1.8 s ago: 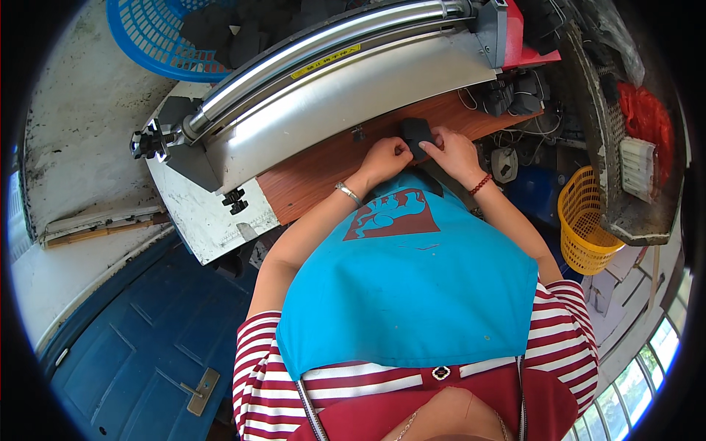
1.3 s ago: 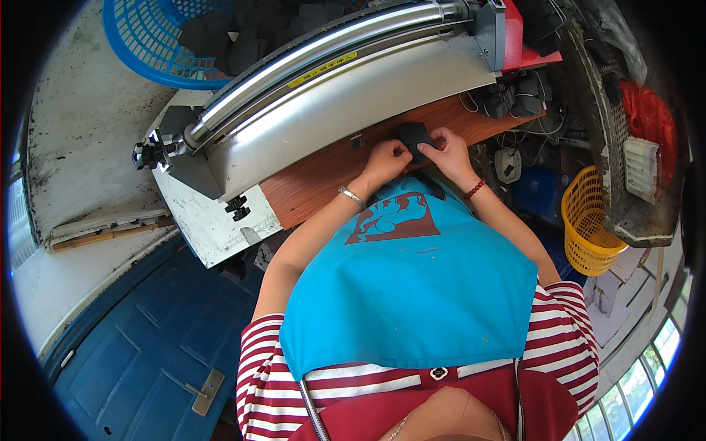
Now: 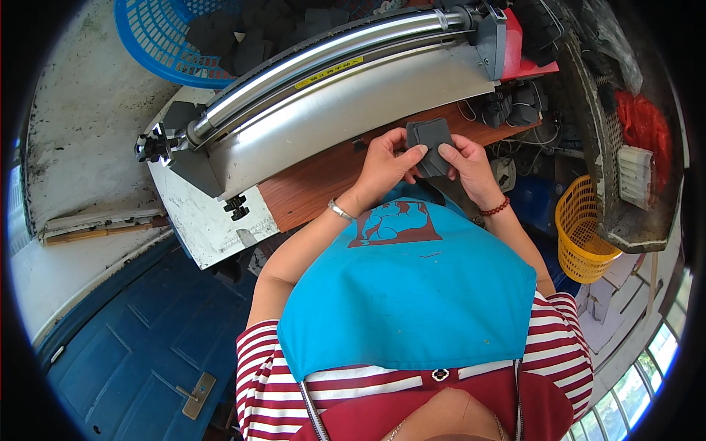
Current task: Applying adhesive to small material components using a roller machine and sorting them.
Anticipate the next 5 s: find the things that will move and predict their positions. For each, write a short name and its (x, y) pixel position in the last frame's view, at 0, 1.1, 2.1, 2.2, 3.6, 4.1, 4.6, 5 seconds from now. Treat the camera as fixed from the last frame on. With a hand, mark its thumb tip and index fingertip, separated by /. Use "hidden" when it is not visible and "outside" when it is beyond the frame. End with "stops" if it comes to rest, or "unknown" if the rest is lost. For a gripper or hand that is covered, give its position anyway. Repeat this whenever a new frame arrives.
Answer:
stack of dark gray cut pieces: (430, 146) (387, 116) (324, 116) (322, 116) (306, 119) (315, 116) (298, 123) (318, 114)
dark gray notched piece: hidden hidden hidden hidden (334, 104) (359, 70) hidden hidden
dark gray notched piece: hidden hidden hidden hidden hidden hidden (348, 107) (361, 70)
left hand: (423, 148)/(421, 143) (390, 117)/(392, 107) (328, 112)/(329, 102) (326, 113)/(327, 103) (313, 114)/(314, 103) (323, 114)/(328, 104) (315, 115)/(316, 105) (319, 111)/(316, 100)
right hand: (442, 146)/(434, 144) (406, 136)/(405, 130) (382, 116)/(386, 129) (380, 116)/(383, 130) (354, 101)/(369, 116) (357, 91)/(377, 109) (367, 102)/(386, 118) (364, 89)/(382, 106)

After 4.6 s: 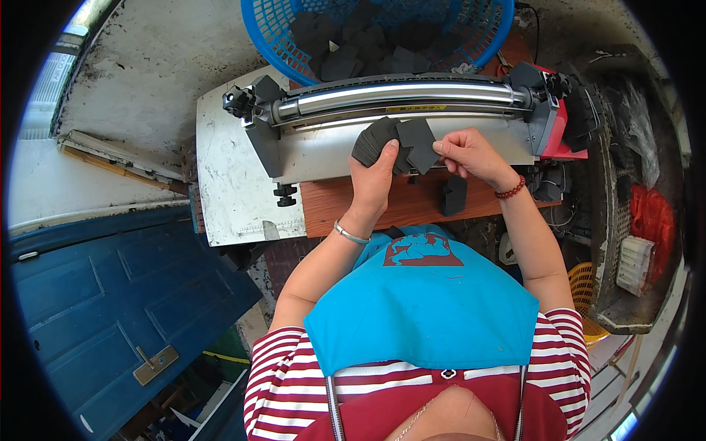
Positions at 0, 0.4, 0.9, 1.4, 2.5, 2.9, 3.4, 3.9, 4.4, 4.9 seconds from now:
stack of dark gray cut pieces: (378, 141) (398, 139) (396, 140) (396, 140) (395, 141) (397, 141) (398, 143) (394, 141) (390, 140) (399, 140)
dark gray notched piece: (418, 143) (438, 117) hidden hidden hidden hidden hidden hidden hidden hidden
dark gray notched piece: hidden hidden hidden hidden (417, 142) (437, 115) hidden hidden hidden hidden
left hand: (393, 139)/(395, 132) (398, 137)/(397, 128) (404, 140)/(404, 131) (407, 137)/(410, 136) (399, 138)/(408, 134) (408, 138)/(412, 136) (391, 135)/(406, 139) (384, 135)/(401, 136) (385, 135)/(403, 138) (389, 135)/(407, 136)
right hand: (436, 144)/(445, 163) (436, 133)/(444, 152) (427, 135)/(437, 153) (431, 133)/(437, 150) (430, 143)/(440, 160) (427, 131)/(435, 148) (427, 146)/(432, 163) (453, 130)/(459, 150) (445, 138)/(454, 155) (433, 142)/(440, 158)

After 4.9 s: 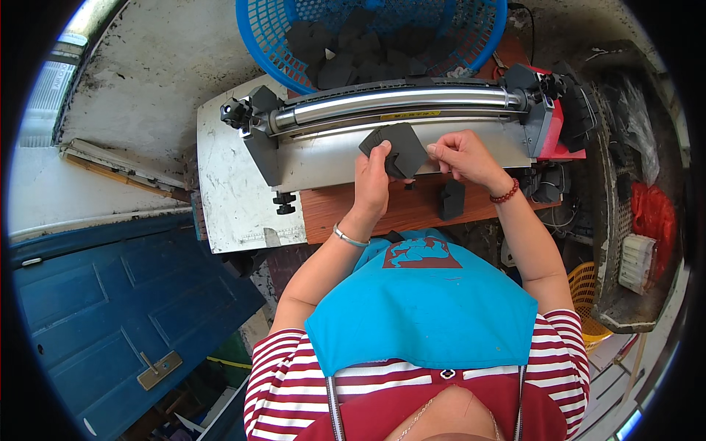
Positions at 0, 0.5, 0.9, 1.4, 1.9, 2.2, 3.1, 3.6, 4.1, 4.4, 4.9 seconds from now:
stack of dark gray cut pieces: (394, 148) (392, 148) (382, 147) (384, 146) (381, 147) (388, 149) (394, 154) (377, 149) (370, 150) (365, 151) (360, 155)
dark gray notched piece: hidden hidden hidden hidden hidden hidden (435, 150) (439, 142) (441, 128) (430, 131) hidden
left hand: (384, 142)/(401, 143) (387, 141)/(401, 142) (381, 143)/(394, 141) (389, 142)/(399, 136) (390, 145)/(399, 139) (395, 147)/(401, 140) (404, 150)/(410, 139) (397, 153)/(399, 141) unknown
right hand: (428, 148)/(436, 163) (430, 153)/(437, 168) (441, 151)/(449, 165) (435, 151)/(443, 167) (433, 152)/(441, 168) (440, 149)/(446, 165) (457, 154)/(458, 170) (453, 144)/(458, 162) (438, 146)/(445, 165) (440, 152)/(441, 170) (422, 148)/(416, 161)

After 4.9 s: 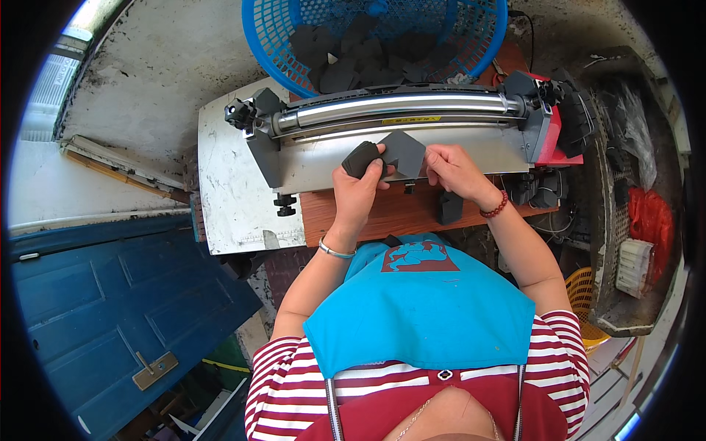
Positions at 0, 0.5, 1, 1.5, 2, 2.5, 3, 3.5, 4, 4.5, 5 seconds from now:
stack of dark gray cut pieces: (361, 159) (380, 160) (384, 158) (411, 156) (423, 152) (414, 149) (411, 148) (410, 141) (403, 146) (398, 148) hidden
dark gray notched piece: (404, 152) (417, 155) (433, 136) hidden hidden hidden hidden hidden hidden hidden hidden
left hand: (377, 160)/(381, 148) (390, 160)/(395, 148) (382, 150)/(399, 143) (405, 151)/(414, 148) (416, 155)/(406, 160) (403, 147)/(405, 143) (401, 147)/(402, 151) (397, 146)/(400, 155) (387, 149)/(396, 160) (388, 152)/(399, 164) (396, 149)/(405, 167)
right hand: (422, 152)/(416, 165) (440, 139)/(434, 165) (441, 131)/(443, 149) (429, 160)/(424, 172) (430, 169)/(432, 178) (443, 157)/(444, 180) (440, 138)/(446, 164) (444, 132)/(446, 156) (451, 141)/(454, 160) (447, 146)/(452, 167) (440, 150)/(443, 170)

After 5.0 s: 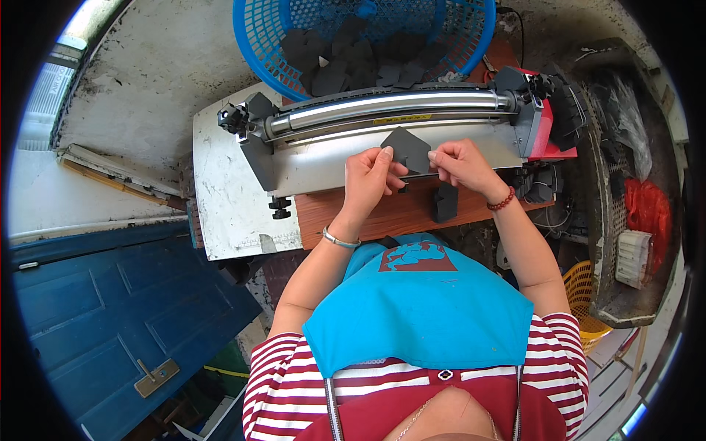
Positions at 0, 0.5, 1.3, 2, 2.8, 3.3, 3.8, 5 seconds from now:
stack of dark gray cut pieces: (445, 203) (445, 203) (447, 200) (447, 200) (449, 220) (451, 211) (447, 195) (415, 159)
dark gray notched piece: (407, 149) (426, 156) hidden hidden hidden hidden hidden hidden
left hand: (388, 149)/(398, 165) (393, 153)/(403, 164) (430, 215)/(430, 205) (429, 207)/(427, 202) (441, 216)/(442, 217) (444, 206)/(447, 201) (442, 191)/(436, 180) (406, 156)/(409, 144)
right hand: (432, 148)/(436, 168) (436, 146)/(443, 165) (449, 211)/(458, 207) (447, 209)/(450, 205) (452, 222)/(446, 206) (452, 219)/(441, 211) (454, 209)/(443, 200) (441, 176)/(437, 180)

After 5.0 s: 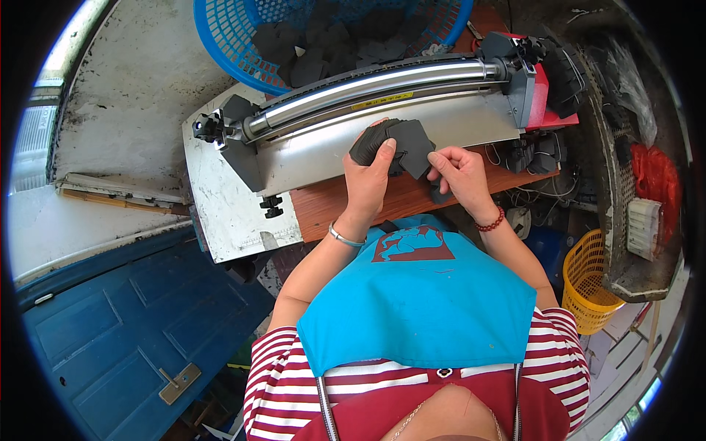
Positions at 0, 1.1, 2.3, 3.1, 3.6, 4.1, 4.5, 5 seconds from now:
stack of dark gray cut pieces: (393, 146) (358, 139) (361, 138) (364, 140) (367, 139) (358, 140) (369, 138) (368, 137)
dark gray notched piece: hidden hidden hidden hidden hidden (394, 139) (407, 113) hidden
left hand: (390, 140)/(392, 127) (353, 138)/(348, 119) (354, 136)/(355, 119) (358, 142)/(357, 119) (360, 138)/(362, 116) (369, 141)/(366, 121) (366, 139)/(361, 119) (363, 139)/(364, 119)
right hand: (432, 156)/(429, 161) (430, 126)/(441, 142) (415, 105)/(426, 124) (405, 137)/(415, 150) (399, 133)/(410, 146) (412, 133)/(425, 150) (415, 104)/(426, 121) (417, 102)/(426, 120)

